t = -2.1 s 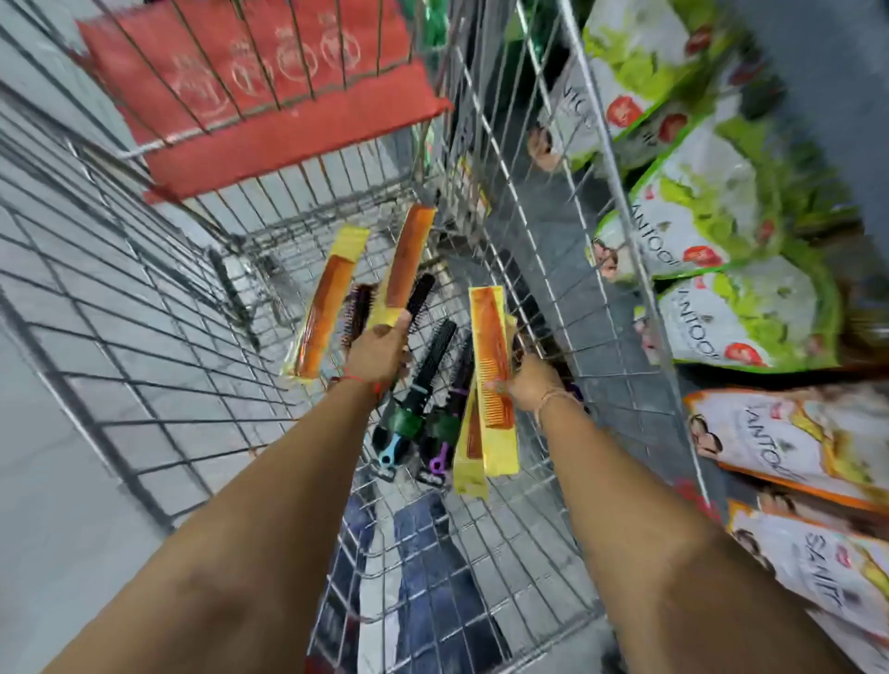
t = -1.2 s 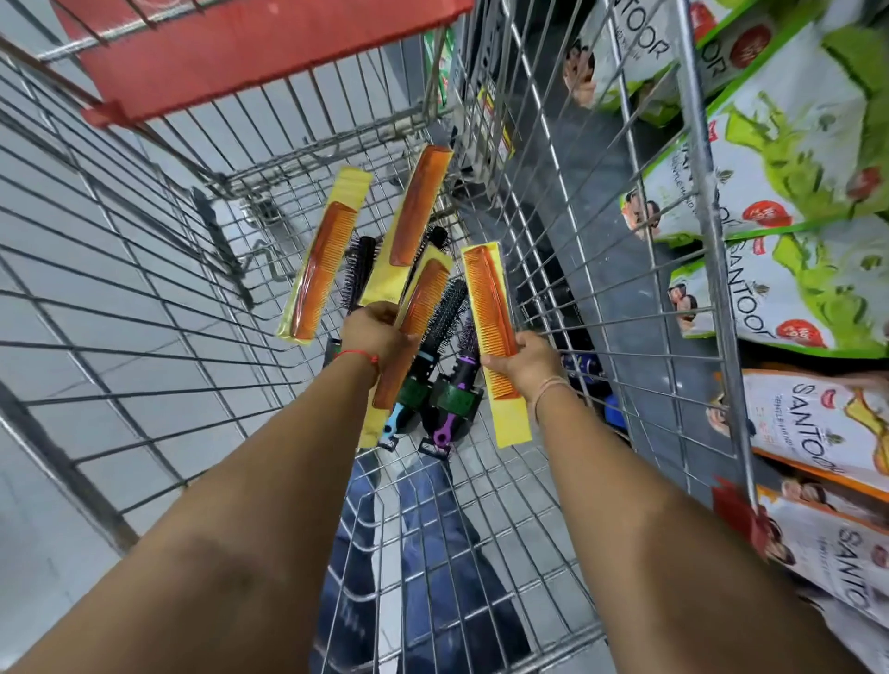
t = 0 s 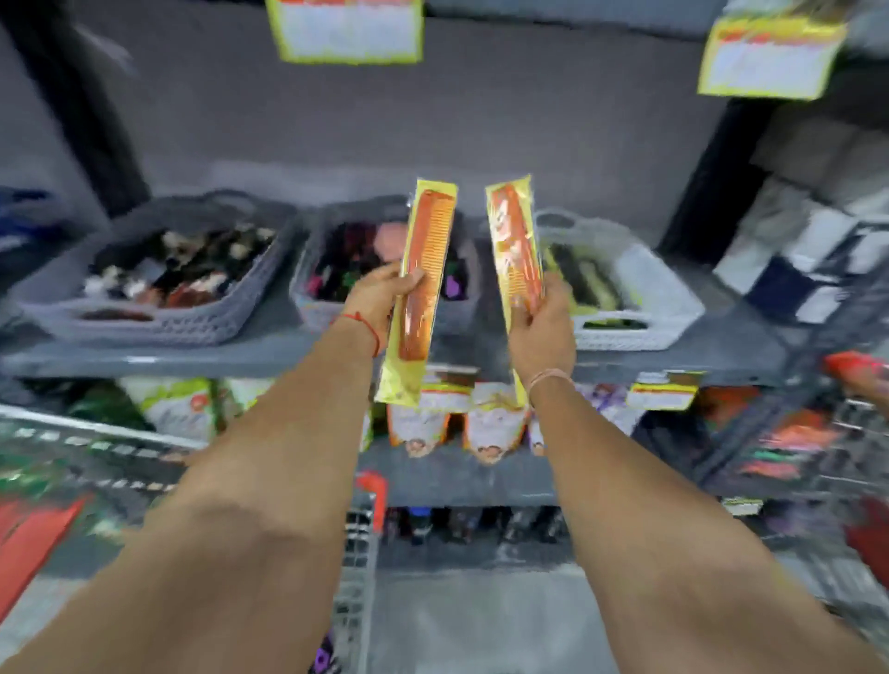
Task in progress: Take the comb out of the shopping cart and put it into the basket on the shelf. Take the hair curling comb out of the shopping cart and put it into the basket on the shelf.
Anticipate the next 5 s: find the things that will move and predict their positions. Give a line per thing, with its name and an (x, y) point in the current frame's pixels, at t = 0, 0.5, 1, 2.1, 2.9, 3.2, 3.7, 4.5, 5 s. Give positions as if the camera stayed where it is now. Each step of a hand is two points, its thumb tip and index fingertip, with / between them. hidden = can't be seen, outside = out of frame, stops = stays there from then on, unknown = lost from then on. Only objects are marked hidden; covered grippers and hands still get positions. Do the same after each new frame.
orange comb in yellow packet: (517, 275) (639, 258) (623, 278) hidden hidden hidden hidden (615, 284) (615, 284)
orange comb in yellow packet: (420, 289) (557, 259) (556, 286) hidden hidden hidden hidden (551, 281) (551, 281)
round black curling brush with blue handle: (284, 661) (284, 661) (284, 661) (284, 661) (261, 631) (275, 639) (272, 626) (247, 290) (366, 204)
round black curling brush with purple handle: (303, 627) (303, 627) (303, 627) (303, 627) (279, 563) (283, 568) (279, 553) (372, 278) (445, 206)
left hand: (419, 283)/(431, 281) (558, 253)/(544, 238) (550, 266)/(540, 258) (97, 629)/(119, 632) (244, 625)/(204, 631) (288, 637)/(238, 647) (278, 646)/(270, 639) (262, 348)/(267, 325) (360, 225)/(369, 229)
right hand: (521, 297)/(543, 278) (633, 259)/(632, 255) (629, 275)/(633, 280) (191, 554)/(222, 549) (274, 591)/(275, 541) (299, 598)/(300, 554) (295, 579)/(296, 548) (333, 320)/(381, 285) (436, 225)/(447, 220)

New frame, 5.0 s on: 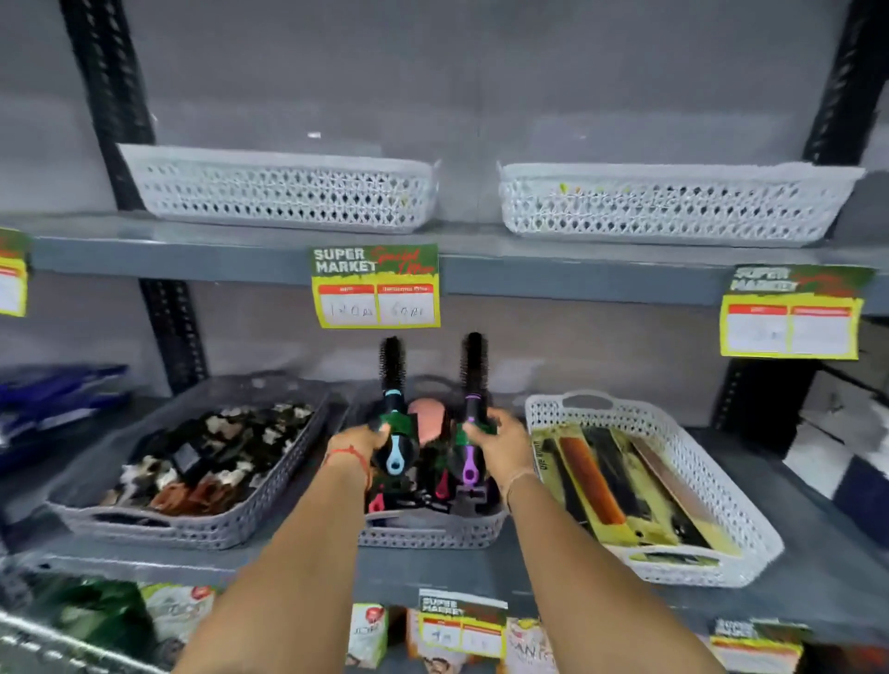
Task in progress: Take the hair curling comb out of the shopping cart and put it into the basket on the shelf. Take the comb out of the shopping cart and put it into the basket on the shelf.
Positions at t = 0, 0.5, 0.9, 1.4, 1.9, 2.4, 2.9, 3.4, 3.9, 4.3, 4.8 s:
round black curling brush with blue handle: (394, 407) (392, 457) (392, 457) (410, 453) stops
round black curling brush with purple handle: (472, 407) (459, 460) stops
left hand: (387, 427)/(395, 428) (382, 462)/(359, 477) (388, 478)/(364, 473) (278, 445)/(263, 451) (172, 497)/(160, 522) (408, 476)/(380, 486) (387, 488)/(387, 491) (403, 493)/(384, 498) (42, 597)/(4, 594) outside outside
right hand: (462, 427)/(475, 418) (482, 453)/(484, 451) (464, 478)/(477, 476) (370, 439)/(388, 427) (359, 469)/(384, 446) (451, 495)/(468, 482) (465, 497)/(469, 487) (468, 494)/(470, 487) (145, 539)/(181, 488) outside outside

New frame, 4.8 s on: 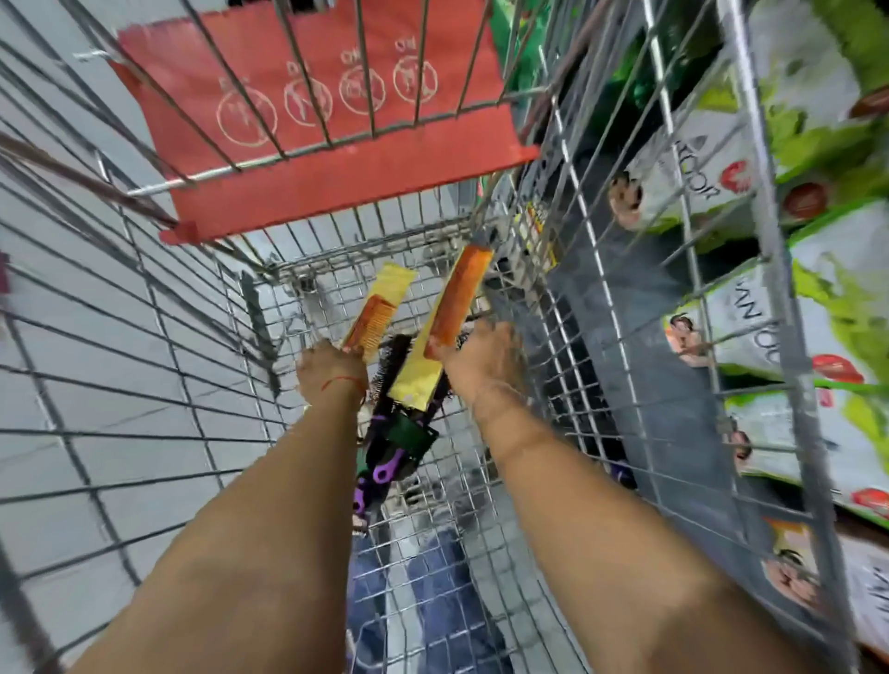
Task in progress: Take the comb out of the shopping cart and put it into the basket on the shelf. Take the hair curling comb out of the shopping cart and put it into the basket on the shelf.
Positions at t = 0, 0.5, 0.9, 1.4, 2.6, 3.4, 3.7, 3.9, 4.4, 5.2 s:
orange comb in yellow packet: (367, 328) (374, 343) (408, 312) (786, 519) hidden hidden hidden hidden hidden hidden
orange comb in yellow packet: (444, 322) (481, 316) (491, 330) outside hidden hidden hidden hidden hidden hidden
round black curling brush with purple handle: (378, 424) (378, 424) (378, 424) (378, 424) (378, 424) (378, 424) (378, 424) (378, 424) (378, 420) (410, 421)
round black curling brush with purple handle: (413, 424) (413, 424) (413, 424) (413, 424) (413, 424) (413, 424) (413, 424) (413, 424) (433, 412) (494, 405)
left hand: (353, 347)/(330, 352) (364, 357)/(356, 348) (386, 355)/(398, 351) (589, 444)/(625, 495) unknown
right hand: (427, 337)/(480, 323) (479, 341)/(491, 328) (483, 394)/(501, 373) (775, 596)/outside unknown

